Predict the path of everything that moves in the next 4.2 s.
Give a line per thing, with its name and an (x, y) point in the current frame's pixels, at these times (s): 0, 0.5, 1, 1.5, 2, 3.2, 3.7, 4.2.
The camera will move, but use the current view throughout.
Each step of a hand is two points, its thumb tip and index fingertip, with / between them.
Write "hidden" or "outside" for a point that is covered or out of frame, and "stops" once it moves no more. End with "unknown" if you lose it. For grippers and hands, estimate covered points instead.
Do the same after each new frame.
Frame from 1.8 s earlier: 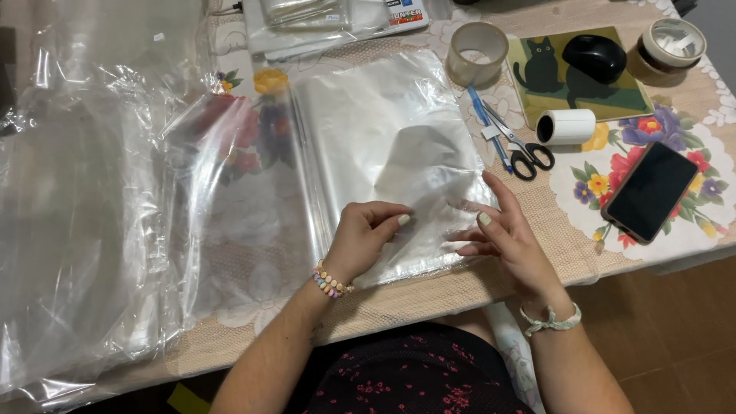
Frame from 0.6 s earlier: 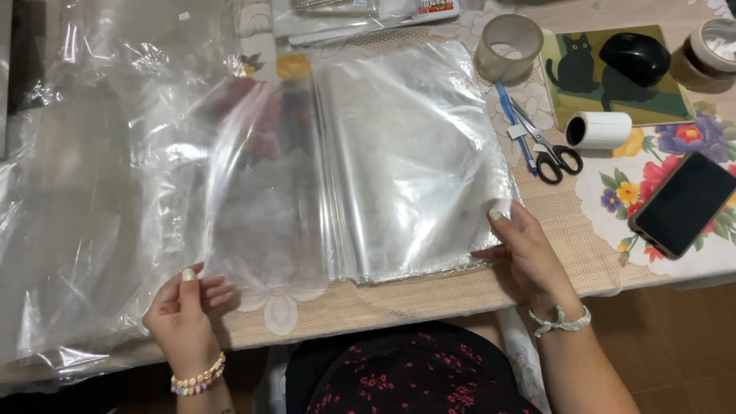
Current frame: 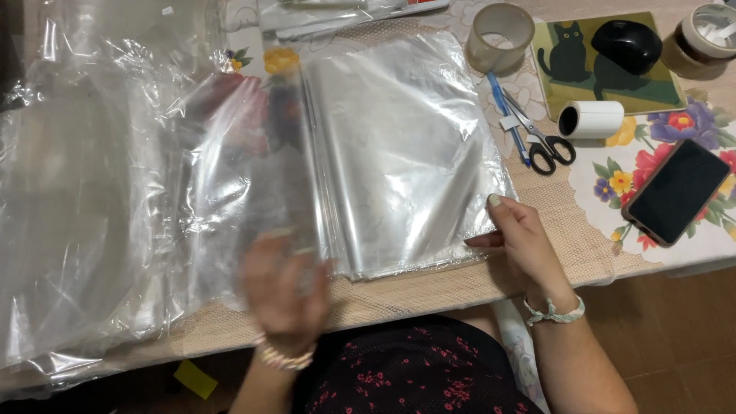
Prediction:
clear plastic bag: hidden (403, 150) (398, 148) (281, 162) (244, 181) hidden hidden hidden
left hand: (320, 253)/(300, 250) (453, 211)/(457, 193) (439, 212)/(425, 210) (242, 230)/(243, 216) (296, 246)/(281, 229) (184, 268)/(156, 252) unknown
right hand: (488, 199)/(484, 221) (489, 214)/(468, 193) (462, 234)/(475, 198) (477, 223)/(474, 220) (493, 209)/(474, 220) (488, 212)/(478, 226) (489, 206)/(475, 204) (487, 205)/(473, 207)

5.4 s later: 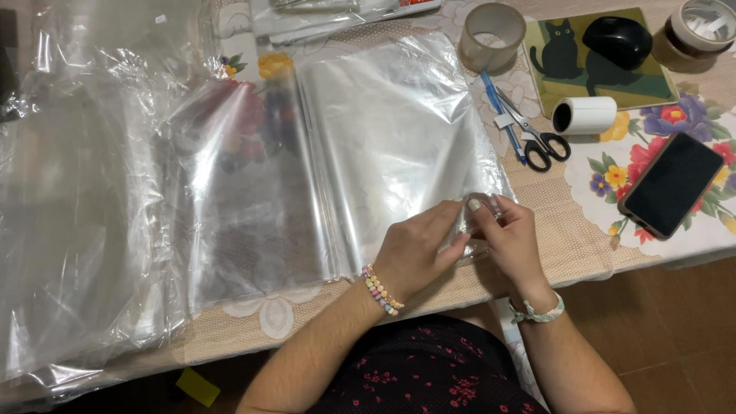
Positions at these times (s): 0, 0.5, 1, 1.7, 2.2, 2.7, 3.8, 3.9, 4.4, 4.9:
clear plastic bag: (394, 152) (392, 152) (393, 151) (273, 159) (242, 189) (242, 189) hidden hidden hidden hidden
clear plastic bag: hidden hidden hidden hidden hidden (397, 154) (243, 183) (240, 186) (245, 192) hidden
clear plastic bag: hidden hidden hidden hidden hidden hidden hidden hidden (398, 153) (340, 147)
left hand: (472, 242)/(467, 205) (453, 223)/(458, 221) (439, 209)/(438, 193) (225, 240)/(209, 234) (142, 302)/(125, 293) (458, 228)/(458, 202) (201, 275)/(184, 258) (182, 291)/(171, 273) (465, 238)/(452, 197) (270, 222)/(255, 201)
right hand: (469, 203)/(466, 201) (485, 204)/(471, 215) (491, 195)/(485, 224) (474, 210)/(474, 207) (478, 211)/(473, 200) (467, 205)/(462, 202) (471, 203)/(464, 200) (471, 202)/(467, 211) (456, 209)/(459, 212) (462, 207)/(462, 212)

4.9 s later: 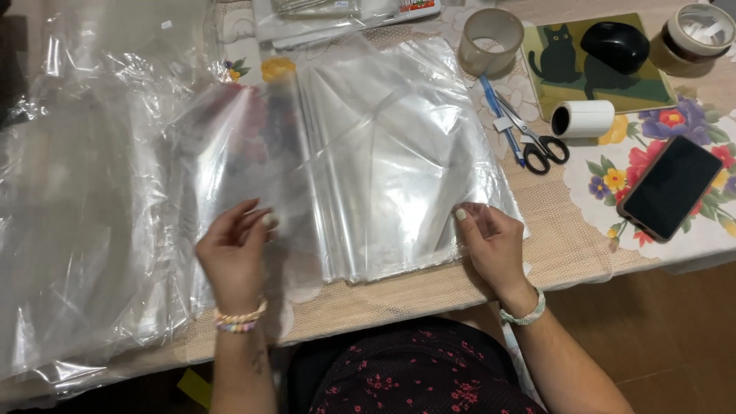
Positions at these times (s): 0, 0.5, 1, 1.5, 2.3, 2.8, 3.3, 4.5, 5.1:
clear plastic bag: (339, 149) (347, 151) (295, 155) (242, 189) (246, 192) hidden hidden hidden hidden
clear plastic bag: hidden hidden hidden hidden (399, 157) (387, 154) (256, 185) (247, 192) hidden
clear plastic bag: hidden hidden hidden hidden hidden hidden hidden (393, 158) (271, 172)
left hand: (270, 223)/(255, 202) (346, 234)/(288, 187) (180, 185)/(177, 183) (162, 277)/(149, 267) (458, 246)/(463, 225) (422, 223)/(413, 214) (198, 280)/(167, 275) (440, 223)/(435, 212) (231, 252)/(221, 241)
right hand: (458, 209)/(458, 214) (465, 206)/(459, 207) (485, 204)/(475, 210) (490, 201)/(480, 201) (513, 198)/(484, 222) (500, 199)/(482, 220) (491, 199)/(493, 233) (487, 200)/(473, 222) (488, 201)/(475, 221)

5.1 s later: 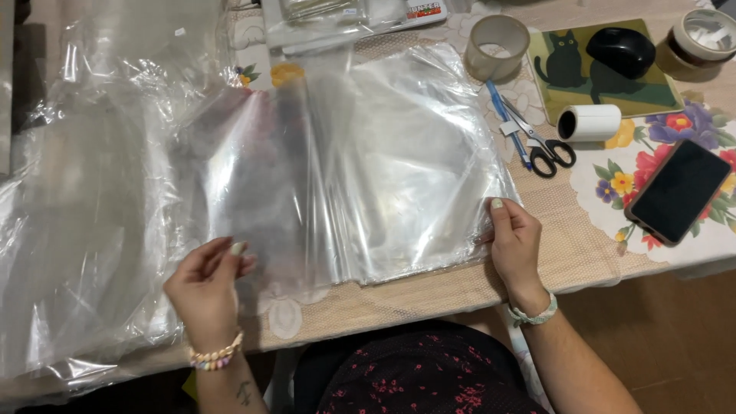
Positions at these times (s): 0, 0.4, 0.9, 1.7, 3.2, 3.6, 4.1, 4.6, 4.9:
clear plastic bag: (282, 173) (261, 195) (261, 195) hidden hidden hidden hidden hidden hidden
clear plastic bag: hidden hidden (406, 163) (398, 163) (263, 195) hidden hidden hidden hidden
clear plastic bag: hidden hidden hidden hidden (409, 163) (406, 162) (289, 174) (261, 195) (261, 195)
left hand: (242, 250)/(232, 240) (195, 276)/(180, 269) (485, 230)/(475, 203) (435, 199)/(427, 202) (484, 230)/(476, 195) (451, 214)/(456, 200) (253, 254)/(244, 246) (215, 278)/(210, 270) (474, 245)/(475, 214)

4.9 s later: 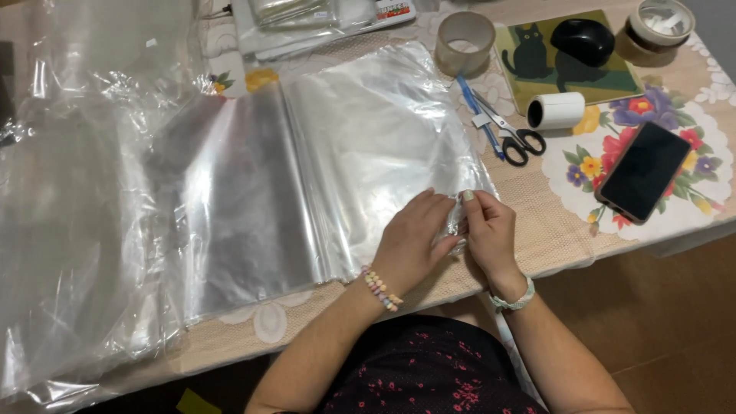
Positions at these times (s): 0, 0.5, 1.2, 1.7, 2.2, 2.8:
clear plastic bag: (382, 159) (382, 156) (374, 150) (236, 194) (242, 196) (242, 196)
left hand: (451, 232)/(449, 202) (435, 210)/(437, 193) (373, 195)/(361, 169) (177, 288)/(186, 278) (341, 246)/(330, 228) (419, 204)/(424, 183)
right hand: (468, 194)/(456, 206) (475, 191)/(469, 219) (456, 196)/(455, 203) (458, 195)/(453, 204) (455, 197)/(451, 202) (451, 198)/(449, 201)

